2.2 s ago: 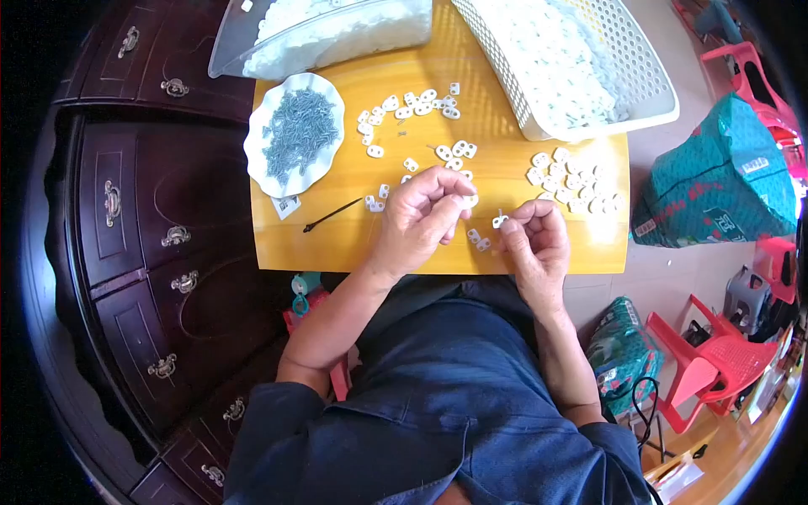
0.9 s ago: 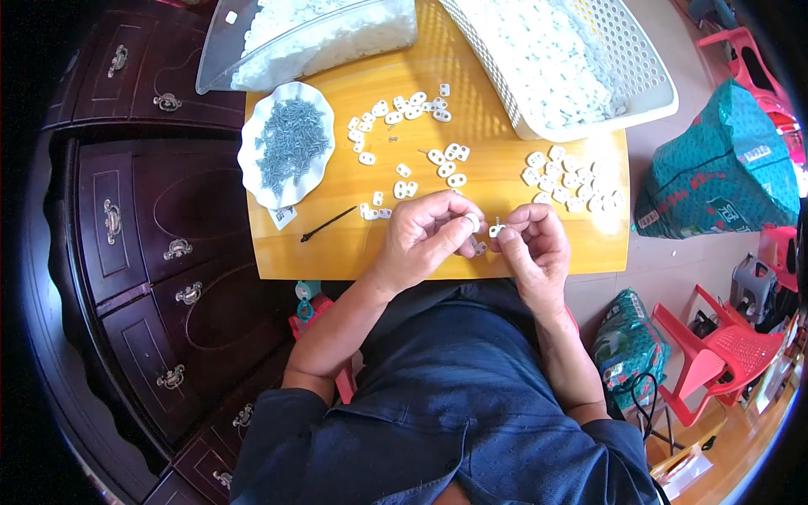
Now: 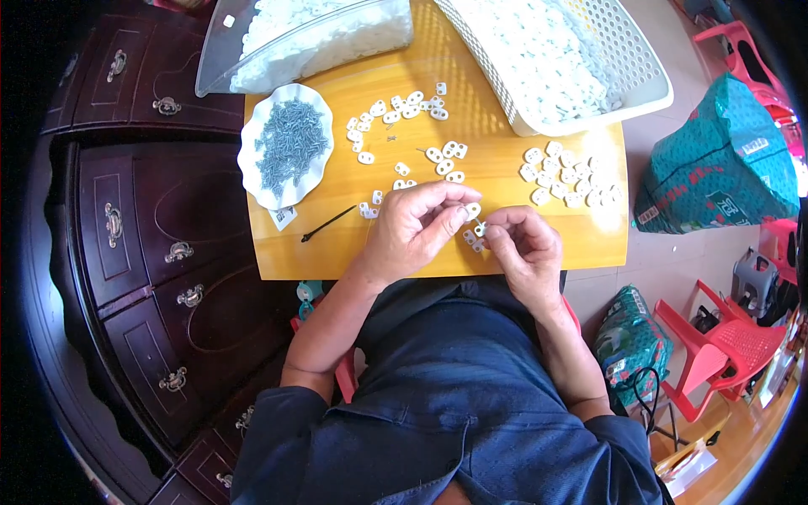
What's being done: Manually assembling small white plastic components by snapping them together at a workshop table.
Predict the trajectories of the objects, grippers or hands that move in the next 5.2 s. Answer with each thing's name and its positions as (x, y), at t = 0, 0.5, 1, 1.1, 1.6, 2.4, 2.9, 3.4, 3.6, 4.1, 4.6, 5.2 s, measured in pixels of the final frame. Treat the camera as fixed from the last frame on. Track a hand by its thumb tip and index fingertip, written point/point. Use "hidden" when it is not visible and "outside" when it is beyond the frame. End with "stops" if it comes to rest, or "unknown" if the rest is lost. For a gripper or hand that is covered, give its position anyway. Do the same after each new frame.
white plastic two-hole piece with pins: (481, 230) (481, 230) (486, 229) (487, 227) (484, 225) (479, 229) (476, 233) (478, 231) (480, 232) (483, 231) (484, 230) (542, 200)
white plastic two-hole piece: (472, 211) (479, 220) (482, 220) (483, 218) (485, 216) (478, 220) (477, 224) (480, 223) (480, 223) (484, 226) (484, 225) (540, 196)
left hand: (463, 210)/(471, 202) (470, 220)/(478, 211) (478, 234)/(486, 209) (482, 239)/(489, 206) (481, 228)/(490, 201) (471, 230)/(484, 209) (474, 238)/(485, 215) (485, 241)/(487, 215) (486, 240)/(488, 213) (490, 239)/(492, 216) (488, 236)/(492, 217) (437, 207)/(438, 191)
right hand: (490, 230)/(489, 223) (489, 230)/(489, 223) (492, 225)/(494, 215) (496, 222)/(498, 214) (500, 218)/(501, 209) (490, 227)/(495, 214) (486, 229)/(495, 225) (492, 225)/(502, 219) (497, 222)/(505, 217) (498, 222)/(509, 216) (500, 222)/(510, 217) (553, 200)/(559, 200)

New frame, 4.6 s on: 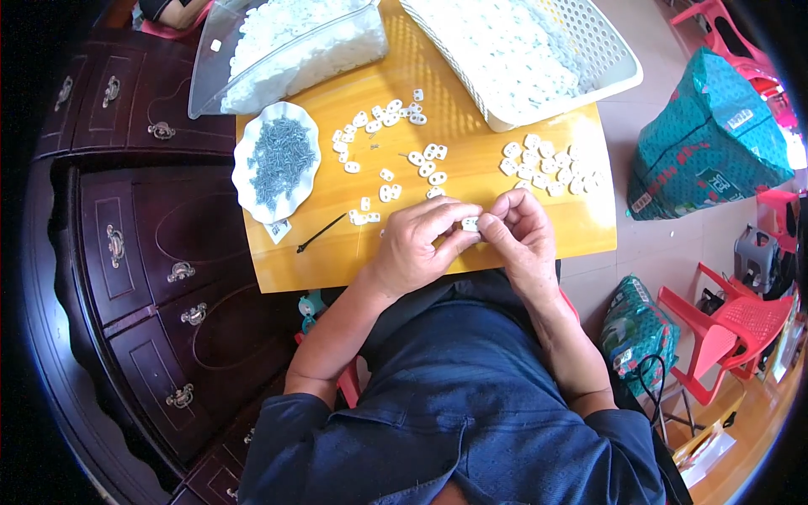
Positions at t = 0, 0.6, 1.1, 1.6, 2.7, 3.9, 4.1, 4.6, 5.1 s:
white plastic two-hole piece with pins: (470, 226) (526, 193) (536, 200) (547, 208) stops
white plastic two-hole piece: (470, 221) (524, 189) (536, 198) (547, 207) stops
white plastic two-hole piece: (436, 193) (436, 193) (437, 196) (459, 212) (487, 212) (481, 219) stops
small metal pin: (403, 155) (403, 155) (403, 155) (403, 155) hidden (473, 219) stops
left hand: (475, 232)/(476, 213) (424, 209)/(423, 193) (438, 204)/(432, 196) (453, 215)/(449, 213) (407, 157)/(398, 158) (464, 223)/(467, 214) (465, 220)/(467, 205) stops
right hand: (485, 218)/(495, 212) (537, 192)/(542, 192) (528, 202)/(530, 194) (475, 224)/(476, 204) (489, 219)/(489, 207) (487, 219)/(482, 217) stops

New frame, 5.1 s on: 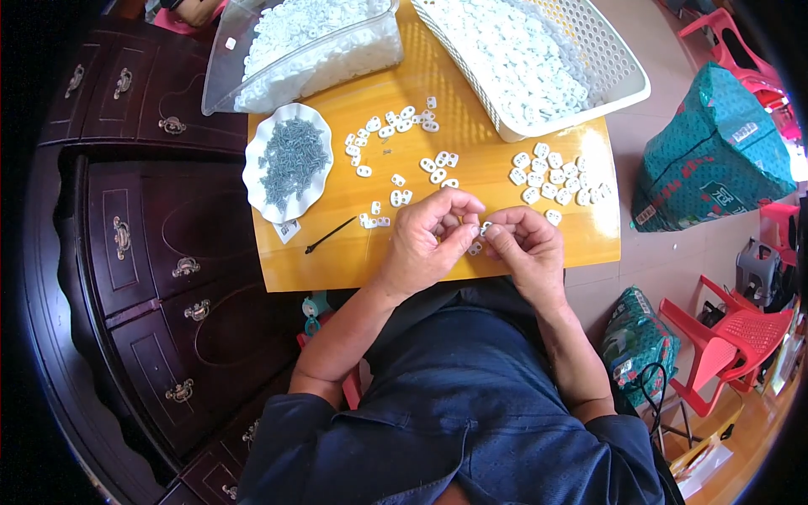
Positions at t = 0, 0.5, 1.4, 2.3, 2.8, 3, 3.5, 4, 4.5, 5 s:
white plastic two-hole piece: (449, 183) (449, 183) (449, 183) (465, 209) (470, 219) (473, 220) (479, 221) (484, 222) stops
left hand: (471, 227)/(475, 211) (471, 230)/(480, 210) (435, 204)/(441, 180) (460, 209)/(463, 199) (466, 229)/(473, 209) (469, 231)/(474, 208) (470, 228)/(481, 208) (476, 230)/(489, 213) (492, 237)/(495, 202) (490, 238)/(490, 216)
right hand: (491, 229)/(488, 223) (486, 232)/(484, 229) (498, 225)/(496, 222) (497, 224)/(496, 219) (495, 226)/(493, 218) (495, 226)/(493, 219) (495, 225)/(494, 219) (494, 226)/(491, 221) (493, 226)/(484, 222) (504, 218)/(489, 227)

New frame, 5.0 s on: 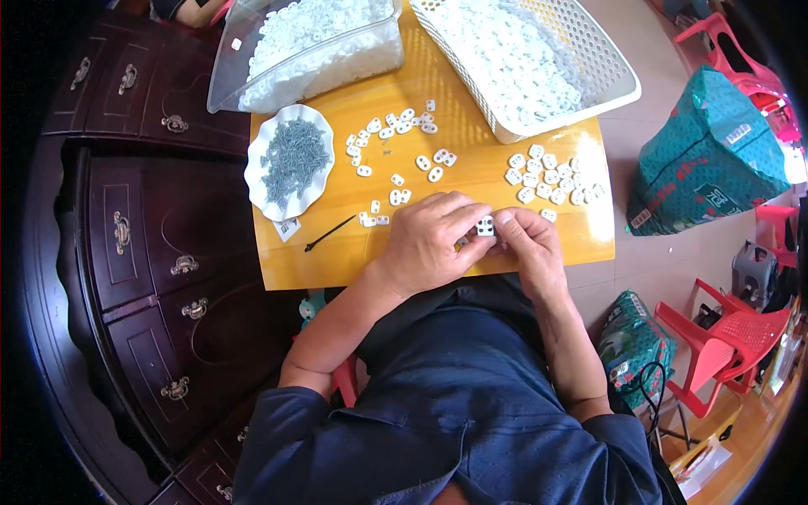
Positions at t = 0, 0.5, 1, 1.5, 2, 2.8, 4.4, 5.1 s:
white plastic two-hole piece: (485, 231) (482, 230) (483, 230) (495, 225) (530, 199) hidden hidden hidden
white plastic two-hole piece: (485, 222) (482, 224) (483, 225) (495, 222) (529, 196) hidden hidden hidden
left hand: (487, 236)/(486, 214) (485, 237)/(482, 221) (484, 236)/(484, 220) (441, 208)/(442, 191) (386, 171)/(385, 163) (384, 166)/(385, 167) (404, 156)/(403, 154) (402, 157)/(404, 152)
right hand: (501, 216)/(486, 226) (496, 219)/(484, 234) (495, 221)/(484, 233) (503, 221)/(500, 232) (538, 208)/(545, 213) (537, 196)/(548, 199) (482, 215)/(489, 219) (475, 215)/(484, 218)

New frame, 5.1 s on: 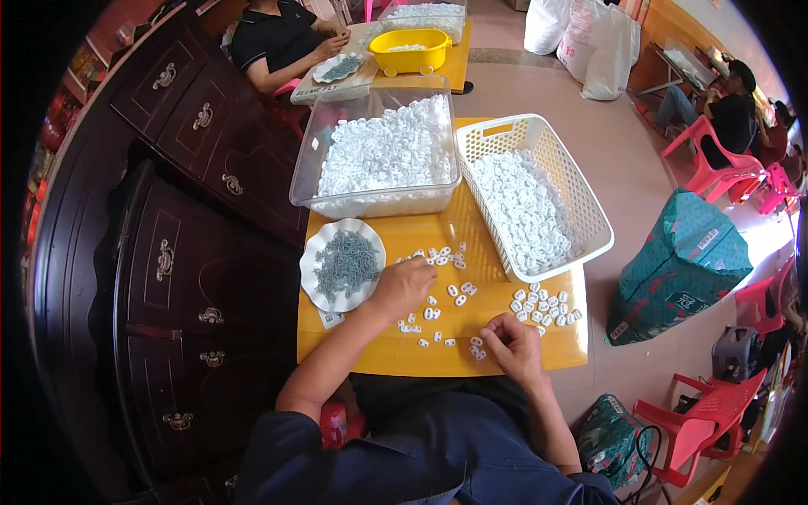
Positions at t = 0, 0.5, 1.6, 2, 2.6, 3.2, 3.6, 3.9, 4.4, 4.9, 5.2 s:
left hand: (433, 280)/(434, 276) (420, 267)/(419, 266) (465, 312)/(465, 309) (465, 324)/(466, 318) (457, 320)/(451, 322) (457, 325)/(453, 323) (455, 327)/(451, 330) (452, 331)/(449, 333) (447, 333)/(443, 338) (422, 322)/(420, 324) (423, 323)/(421, 325)
right hand: (484, 331)/(490, 333) (483, 331)/(489, 333) (476, 317)/(466, 324) (475, 317)/(467, 325) (466, 323)/(466, 327) (467, 323)/(466, 332) (465, 328)/(467, 331) (463, 331)/(465, 336) (469, 326)/(471, 330) (478, 308)/(482, 307) (484, 292)/(487, 289)

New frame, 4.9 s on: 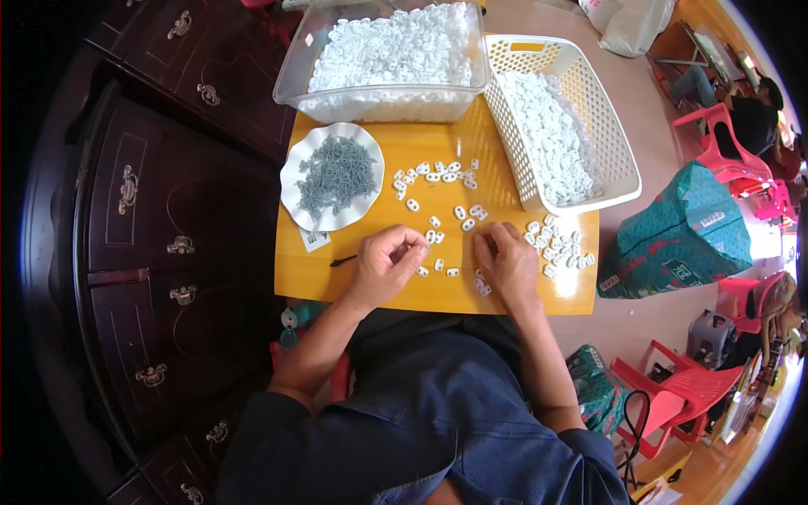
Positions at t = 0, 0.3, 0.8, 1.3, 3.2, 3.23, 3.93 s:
white plastic two-hole piece: (482, 215) (482, 215) (478, 210) (485, 240) (473, 257) stops
left hand: (422, 249)/(420, 251) (423, 249)/(421, 252) (423, 251)/(419, 253) (446, 251)/(444, 253) (458, 253)/(457, 253) stops
right hand: (484, 237)/(489, 236) (493, 220)/(497, 216) (483, 215)/(486, 210) (487, 240)/(487, 239) (476, 257)/(473, 255) stops

